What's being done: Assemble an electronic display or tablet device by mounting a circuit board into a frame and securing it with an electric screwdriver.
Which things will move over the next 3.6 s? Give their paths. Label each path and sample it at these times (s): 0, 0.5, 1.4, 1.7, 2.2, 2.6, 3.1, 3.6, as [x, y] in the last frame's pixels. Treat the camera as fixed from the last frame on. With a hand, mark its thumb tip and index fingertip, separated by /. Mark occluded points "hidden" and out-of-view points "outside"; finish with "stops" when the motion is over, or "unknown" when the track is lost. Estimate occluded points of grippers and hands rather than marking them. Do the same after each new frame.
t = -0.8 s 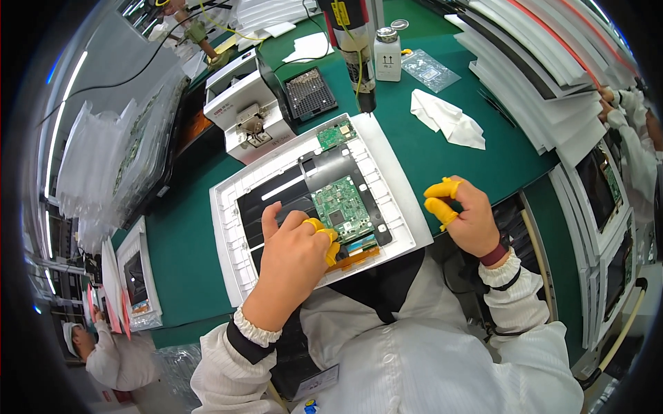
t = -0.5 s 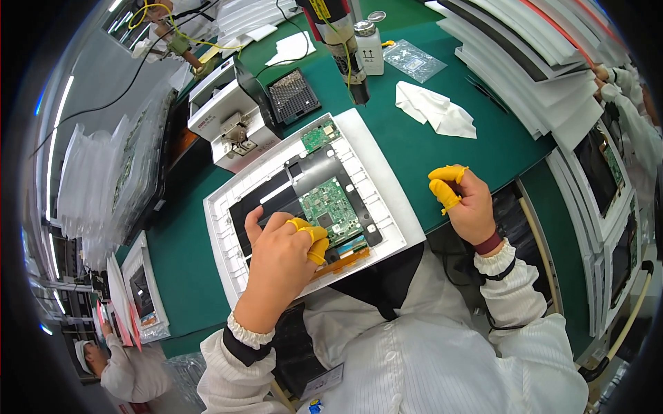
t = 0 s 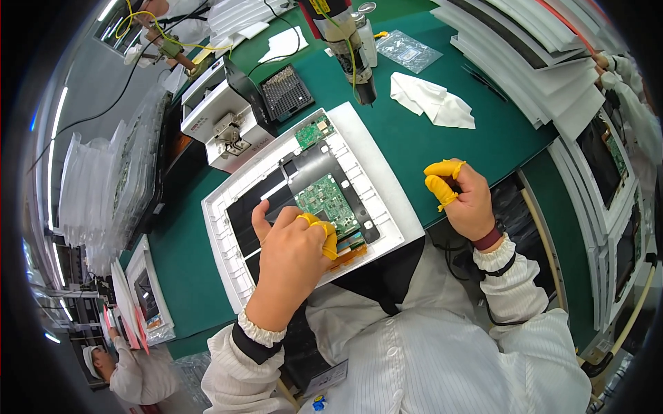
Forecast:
white wiping cloth: [433, 100] [433, 100] [433, 100] [420, 101] [428, 89] [407, 38] [322, 47] [321, 49]
left hand: [322, 244]/[320, 240] [330, 240]/[327, 235] [301, 289]/[295, 280] [257, 312]/[249, 309] [204, 286]/[202, 280] [224, 293]/[198, 265] [224, 295]/[202, 272] [225, 299]/[201, 267]
right hand: [431, 183]/[432, 173] [429, 185]/[431, 175] [446, 80]/[446, 69] [420, 87]/[423, 81] [443, 58]/[441, 54] outside [370, 19]/[364, 18] [363, 26]/[363, 26]

